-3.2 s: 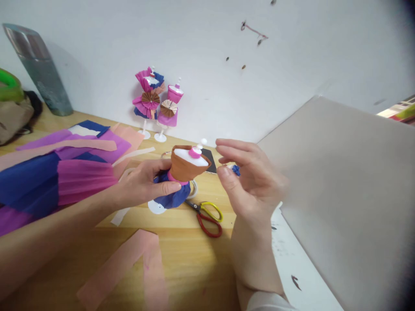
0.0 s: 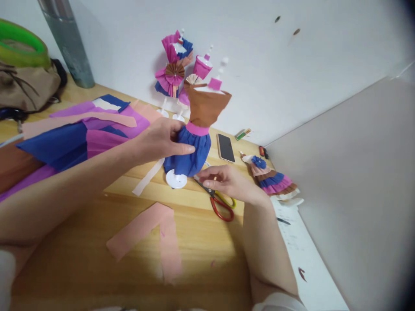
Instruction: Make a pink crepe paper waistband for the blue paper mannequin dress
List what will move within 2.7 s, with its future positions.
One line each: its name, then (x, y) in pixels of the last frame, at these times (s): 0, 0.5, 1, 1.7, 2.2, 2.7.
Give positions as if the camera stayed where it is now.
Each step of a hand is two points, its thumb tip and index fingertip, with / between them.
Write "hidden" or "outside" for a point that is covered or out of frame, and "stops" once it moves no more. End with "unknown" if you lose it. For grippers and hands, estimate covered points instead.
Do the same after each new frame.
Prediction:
small mannequin in brown and blue paper dress: hidden (210, 147) (220, 136) (206, 153) (202, 154) (201, 152)
narrow white paper strip: (148, 179) (148, 179) (139, 191) (133, 149) (128, 147) (126, 152)
small blue crepe paper scrap: hidden hidden (173, 178) (141, 128) (136, 132) hidden

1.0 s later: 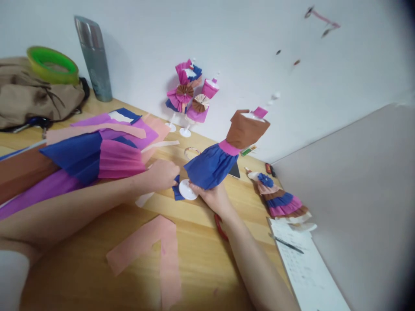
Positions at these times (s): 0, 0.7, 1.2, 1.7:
small mannequin in brown and blue paper dress: (228, 149) (213, 165) (209, 166) (208, 164)
narrow white paper strip: (145, 199) (142, 157) (138, 154) (136, 159)
small blue crepe paper scrap: (178, 188) (152, 137) (147, 141) hidden
left hand: (176, 178)/(174, 177) (149, 133)/(144, 137) (148, 130)/(142, 136) (158, 137)/(152, 144)
right hand: (188, 181)/(191, 175) (181, 186)/(181, 179) (180, 186)/(178, 182) (180, 187)/(181, 187)

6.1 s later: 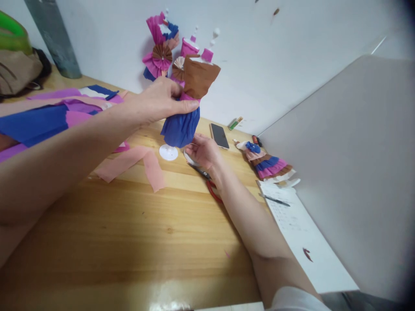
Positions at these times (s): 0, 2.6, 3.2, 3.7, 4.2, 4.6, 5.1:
small mannequin in brown and blue paper dress: hidden (175, 89) (180, 91) (182, 106) (188, 108) (189, 108) (221, 116)
right hand: (192, 133)/(191, 134) (185, 133)/(188, 129) (185, 135)/(189, 137) (184, 138)/(190, 139) (235, 84)/(239, 77) (224, 46)/(224, 38) (266, 74)/(261, 63)

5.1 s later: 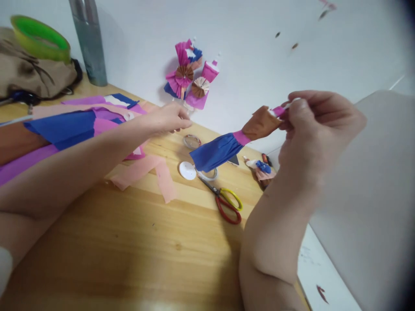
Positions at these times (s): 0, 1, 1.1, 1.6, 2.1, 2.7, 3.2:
small mannequin in brown and blue paper dress: (241, 138) (247, 135) (245, 135) (248, 138) (250, 143) (252, 143) (255, 142)
right hand: (291, 106)/(287, 97) (291, 102)/(287, 103) (293, 105)/(287, 102) (293, 105)/(292, 105) (297, 111)/(296, 100) (296, 110)/(294, 100) (301, 108)/(296, 102)

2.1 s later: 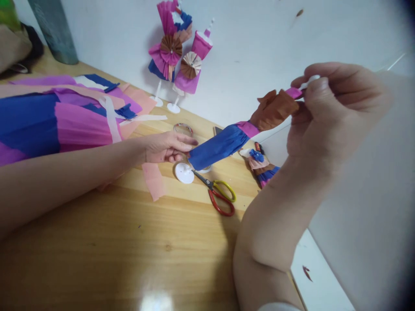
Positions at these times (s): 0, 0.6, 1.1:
left hand: (197, 151)/(200, 146) (194, 166)/(205, 156) (208, 172)/(203, 135)

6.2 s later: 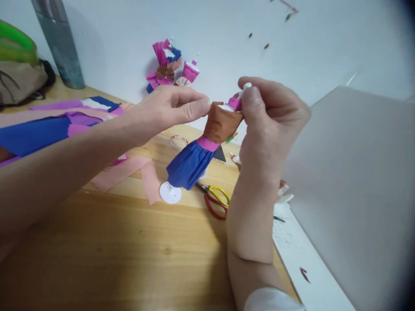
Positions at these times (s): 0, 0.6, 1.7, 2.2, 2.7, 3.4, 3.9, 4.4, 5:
small mannequin in brown and blue paper dress: (207, 144) (198, 153) (132, 73) (155, 92) (167, 106) (172, 106) (173, 106) (169, 103) (171, 102)
right hand: (245, 84)/(239, 85) (240, 90)/(226, 88) (174, 126)/(172, 126) (173, 131)/(173, 126) (174, 134)/(179, 137) (176, 140)/(185, 142) (176, 140)/(183, 140) (181, 134)/(178, 137) (176, 140)/(170, 140)

